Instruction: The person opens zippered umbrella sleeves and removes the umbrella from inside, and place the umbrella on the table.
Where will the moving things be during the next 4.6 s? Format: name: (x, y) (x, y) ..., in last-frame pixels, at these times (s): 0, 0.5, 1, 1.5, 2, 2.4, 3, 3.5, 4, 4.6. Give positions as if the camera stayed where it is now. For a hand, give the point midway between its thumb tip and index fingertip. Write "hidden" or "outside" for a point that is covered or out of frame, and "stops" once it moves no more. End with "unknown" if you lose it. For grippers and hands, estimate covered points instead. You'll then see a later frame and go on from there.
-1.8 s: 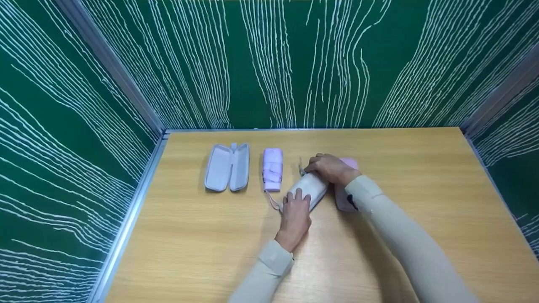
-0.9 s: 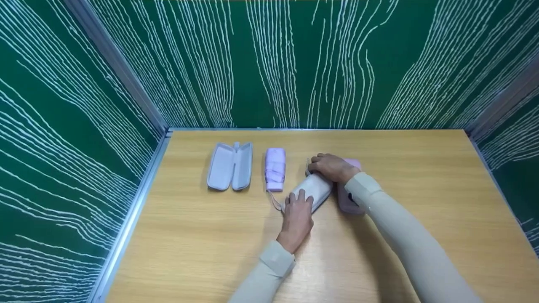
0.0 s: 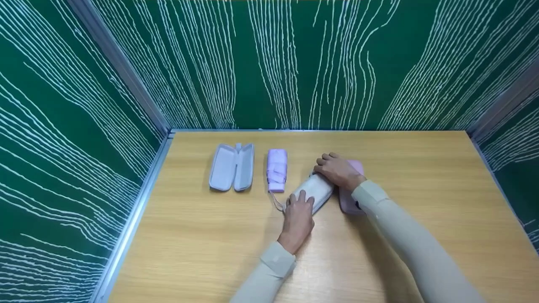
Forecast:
right hand: (329, 169) (339, 172) (346, 175) (345, 176) (343, 177) (342, 178) (343, 185) (343, 187) (343, 186) (339, 182)

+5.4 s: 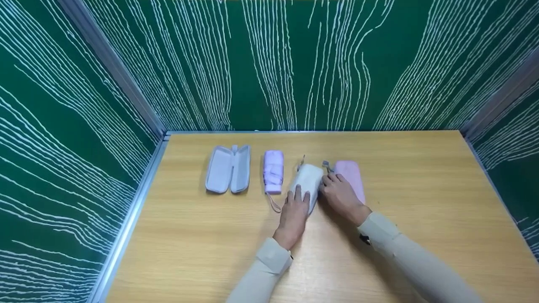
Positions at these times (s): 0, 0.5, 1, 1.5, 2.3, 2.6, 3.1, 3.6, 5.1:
right hand: (333, 185) (331, 188) (331, 194) (331, 199) (334, 201) (335, 203) (335, 205) (336, 205) (342, 205)

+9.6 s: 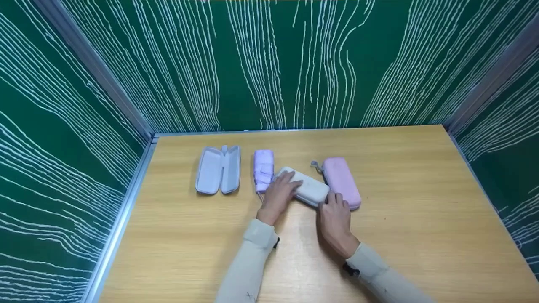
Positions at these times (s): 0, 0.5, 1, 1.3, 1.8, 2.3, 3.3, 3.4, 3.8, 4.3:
right hand: (336, 203) (334, 203) (326, 202) (323, 203) (317, 200) (311, 197) (303, 188) stops

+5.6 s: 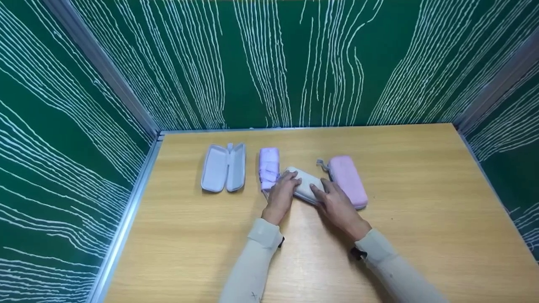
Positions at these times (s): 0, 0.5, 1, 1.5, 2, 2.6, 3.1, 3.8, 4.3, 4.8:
left hand: (310, 181) (317, 184) (318, 184) (319, 183) (319, 183) (318, 183) (318, 184) (320, 188) (325, 191) (330, 196)
right hand: (324, 191) (323, 193) (325, 197) (323, 199) (322, 199) (320, 202) (317, 202) (321, 204) (333, 205) (337, 205)

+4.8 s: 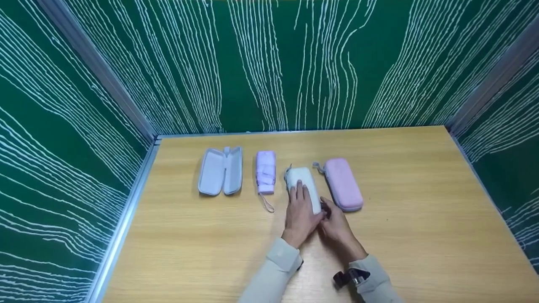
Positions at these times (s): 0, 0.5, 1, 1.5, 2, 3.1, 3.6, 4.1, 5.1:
left hand: (326, 198) (322, 195) (316, 193) (308, 193) (303, 193) (295, 194) (293, 194) stops
right hand: (333, 207) (332, 203) (330, 200) (328, 201) (330, 200) (335, 196) (325, 190) (318, 187) (317, 184)

